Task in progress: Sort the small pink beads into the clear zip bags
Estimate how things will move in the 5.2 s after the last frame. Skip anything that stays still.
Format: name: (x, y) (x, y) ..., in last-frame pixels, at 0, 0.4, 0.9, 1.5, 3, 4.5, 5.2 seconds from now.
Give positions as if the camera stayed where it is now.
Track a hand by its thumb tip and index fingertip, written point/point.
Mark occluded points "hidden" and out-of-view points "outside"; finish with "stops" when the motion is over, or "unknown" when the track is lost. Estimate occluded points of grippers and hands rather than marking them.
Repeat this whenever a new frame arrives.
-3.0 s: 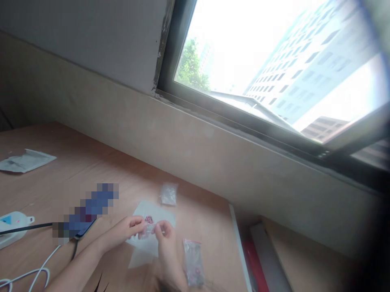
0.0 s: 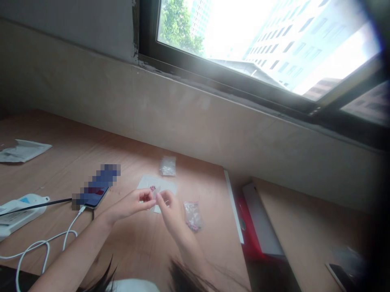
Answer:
small clear zip bag: (157, 201) (152, 201) (153, 193) (145, 201) (142, 195) (148, 207) (152, 213)
left hand: (157, 201)/(151, 207) (153, 202)/(147, 209) (152, 198)/(147, 204) (137, 197)/(134, 206) (140, 188)/(138, 196) (149, 191)/(147, 199) (150, 196)/(149, 202)

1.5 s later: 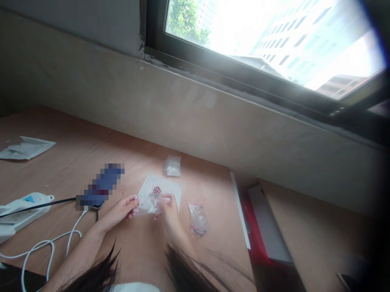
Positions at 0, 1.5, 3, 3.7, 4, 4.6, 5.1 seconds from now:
small clear zip bag: (150, 204) (147, 196) (153, 210) (157, 217) (152, 212) (173, 164) (174, 165)
left hand: (141, 199)/(138, 207) (145, 189)/(142, 197) (154, 193)/(152, 202) (155, 198)/(154, 204) (150, 193)/(151, 200) (141, 194)/(142, 199) (142, 198)/(142, 201)
right hand: (160, 197)/(161, 197) (158, 200)/(158, 202) (165, 196)/(163, 199) (164, 196)/(164, 202) (158, 205)/(158, 210) (179, 162)/(183, 162) (198, 226)/(200, 221)

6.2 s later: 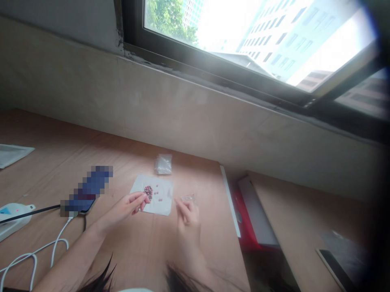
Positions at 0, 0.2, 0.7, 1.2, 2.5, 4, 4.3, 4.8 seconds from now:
small clear zip bag: (173, 200) (152, 207) (146, 205) (143, 200) (130, 201) (140, 217) (142, 213) (144, 216)
left hand: (146, 196)/(147, 205) (150, 199)/(148, 209) (151, 211)/(141, 215) (146, 198)/(143, 209) (123, 198)/(121, 205) (137, 194)/(138, 202) (141, 193)/(139, 202) (143, 196)/(140, 206)
right hand: (182, 210)/(176, 199) (161, 219)/(150, 207) (149, 204)/(150, 212) (147, 199)/(149, 204) (144, 203)/(146, 205) (156, 199)/(152, 198) (156, 195)/(154, 196) (156, 197)/(154, 202)

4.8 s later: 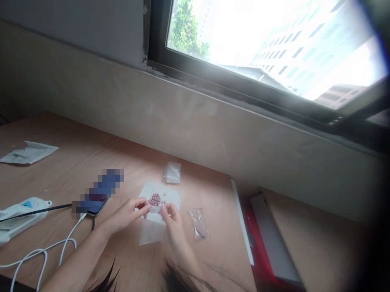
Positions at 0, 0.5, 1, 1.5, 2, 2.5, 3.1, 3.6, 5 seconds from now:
small clear zip bag: (152, 226) (152, 224) (154, 217) (152, 220) (154, 214) (173, 171) stops
small clear zip bag: (199, 223) (199, 223) (199, 223) (199, 223) (199, 223) (198, 221) (197, 220) (168, 216) (157, 204)
left hand: (152, 205)/(148, 215) (150, 205)/(148, 214) (156, 200)/(151, 209) (158, 205)/(155, 214) (148, 197)/(147, 204) (139, 202)/(138, 208) (138, 205)/(137, 208) (150, 205)/(151, 213) (152, 211)/(148, 218)
right hand: (164, 206)/(162, 211) (164, 206)/(162, 212) (166, 203)/(164, 206) (163, 204)/(163, 210) (162, 208)/(162, 211) (180, 169)/(180, 167) (195, 222)/(195, 215) (178, 223)/(173, 218) (154, 211)/(152, 211)

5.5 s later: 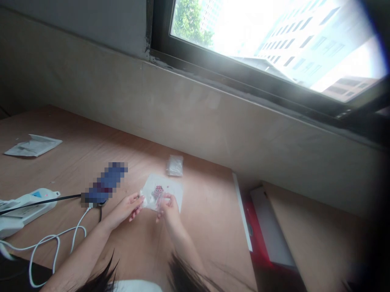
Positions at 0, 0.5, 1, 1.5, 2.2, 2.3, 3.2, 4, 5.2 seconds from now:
small clear zip bag: (152, 200) (144, 196) (146, 193) (152, 196) (154, 211) (155, 214) (158, 216) (159, 205) (176, 165)
left hand: (145, 196)/(144, 203) (137, 193)/(135, 198) (142, 188)/(141, 195) (146, 189)/(142, 199) (157, 192)/(156, 200) (157, 194)/(155, 204) (162, 194)/(158, 204) (155, 186)/(154, 194) (140, 198)/(140, 203)
right hand: (159, 199)/(162, 197) (154, 200)/(157, 202) (155, 201)/(158, 203) (159, 199)/(160, 201) (167, 196)/(166, 197) (166, 198)/(166, 202) (164, 195)/(164, 200) (166, 198)/(166, 202) (186, 211)/(183, 217)

